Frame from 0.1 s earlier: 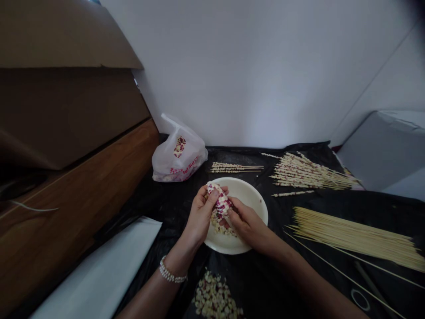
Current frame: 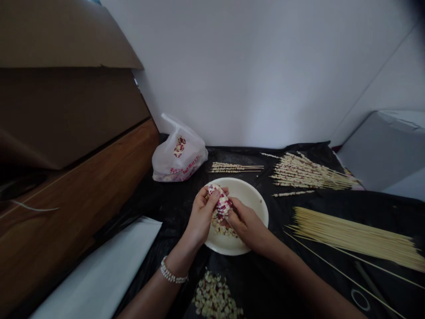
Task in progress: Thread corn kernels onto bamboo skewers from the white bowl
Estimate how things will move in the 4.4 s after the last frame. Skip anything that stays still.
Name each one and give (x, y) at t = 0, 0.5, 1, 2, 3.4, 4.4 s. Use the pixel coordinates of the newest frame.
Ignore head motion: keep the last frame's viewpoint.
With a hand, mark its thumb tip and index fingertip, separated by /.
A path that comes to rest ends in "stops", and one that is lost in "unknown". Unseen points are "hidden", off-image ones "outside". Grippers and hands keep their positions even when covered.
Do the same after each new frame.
partly shelled white and purple corn cob: (226, 211) (228, 205) (226, 204) (276, 185) (273, 197) (273, 197)
left hand: (220, 191)/(221, 189) (221, 191)/(219, 189) (220, 193)/(216, 188) (227, 199)/(227, 189) (225, 229)/(226, 229) (231, 213)/(236, 212)
right hand: (226, 211)/(220, 205) (241, 214)/(227, 201) (232, 206)/(229, 208) (279, 190)/(276, 189) unknown

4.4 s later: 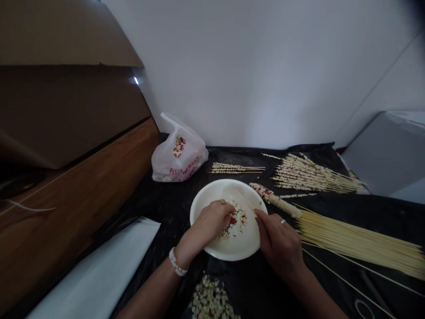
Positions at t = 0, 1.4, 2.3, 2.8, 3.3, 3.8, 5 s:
bamboo skewer: (267, 223) (274, 233) (275, 236) (276, 238) (274, 236) (272, 239) (249, 224)
left hand: (230, 216)/(236, 215) (222, 199)/(222, 195) (224, 201)/(225, 196) (227, 202)/(228, 200) (224, 198)/(226, 196) (228, 203)/(229, 200) (245, 215)/(245, 219)
right hand: (259, 221)/(254, 211) (260, 225)/(252, 213) (262, 226)/(252, 213) (263, 226)/(251, 214) (257, 225)/(249, 214) (257, 229)/(246, 219) (256, 230)/(247, 224)

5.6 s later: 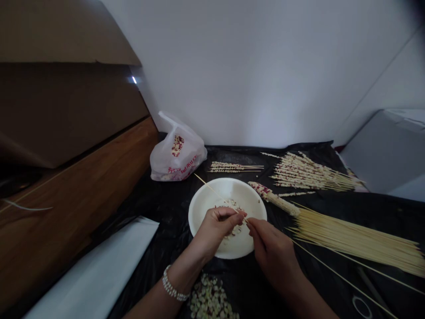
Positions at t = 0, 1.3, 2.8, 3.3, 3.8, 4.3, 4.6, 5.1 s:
left hand: (246, 215)/(245, 222) (199, 189)/(197, 183) (194, 187)/(191, 181) (194, 187)/(192, 181) (195, 186)/(192, 182) (194, 185)/(190, 178) (191, 184)/(196, 182) (193, 186)/(195, 182)

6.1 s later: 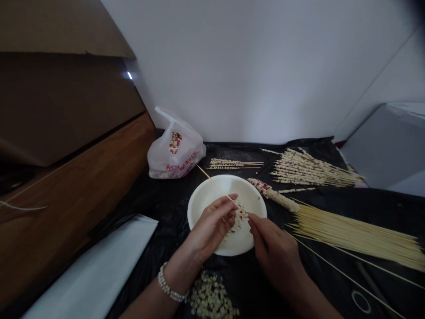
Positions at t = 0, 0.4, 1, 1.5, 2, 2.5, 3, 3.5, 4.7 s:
bamboo skewer: (244, 212) (245, 209) (244, 212) (240, 216) stops
left hand: (233, 207)/(236, 197) (218, 205)/(221, 188) (203, 185)/(205, 180) (192, 182)/(190, 176) (191, 182)/(189, 177) (191, 181)/(190, 177) (192, 182)/(190, 178) (193, 182)/(191, 178) (187, 179)/(192, 178)
right hand: (255, 227)/(245, 215) (257, 225)/(247, 215) (254, 227)/(245, 216) (252, 232)/(242, 220) (251, 232)/(241, 221) stops

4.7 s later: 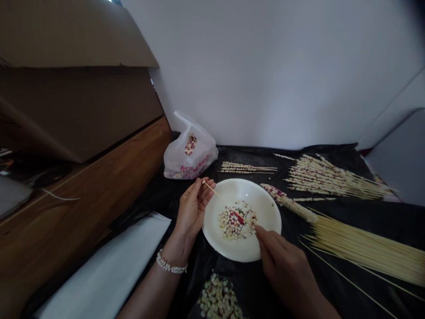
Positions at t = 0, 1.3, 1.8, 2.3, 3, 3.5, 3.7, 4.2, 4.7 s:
bamboo skewer: (252, 223) (258, 222) (259, 221) (261, 217) (260, 217) (260, 216) (257, 219) (252, 220) (252, 221)
left hand: (201, 180)/(206, 179) (235, 198)/(239, 197) (258, 217)/(262, 218) (240, 233)/(239, 209) (238, 210)/(241, 211) (226, 195)/(226, 190) (214, 188)/(214, 182) (204, 184)/(202, 178) (207, 184)/(204, 179)
right hand: (266, 240)/(254, 228) (266, 237)/(256, 224) (267, 234)/(258, 222) (268, 232)/(260, 218) (270, 232)/(261, 220) (271, 233)/(260, 221) (268, 236)/(258, 223) (267, 239)/(255, 226) (268, 240)/(256, 226)

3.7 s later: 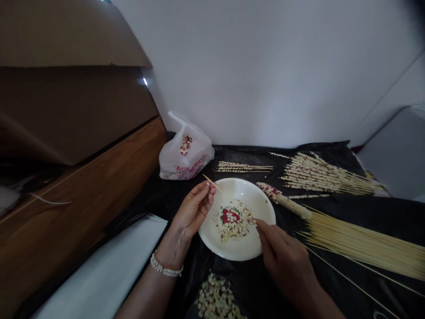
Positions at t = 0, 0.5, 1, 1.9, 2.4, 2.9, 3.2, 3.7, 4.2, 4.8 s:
left hand: (209, 188)/(210, 182) (200, 184)/(197, 178) (202, 185)/(199, 179) (200, 185)/(198, 177) (199, 184)/(200, 181) (211, 186)/(211, 186) (237, 202)/(236, 204) (251, 213)/(249, 220) (223, 200)/(225, 192) (214, 193)/(222, 189)

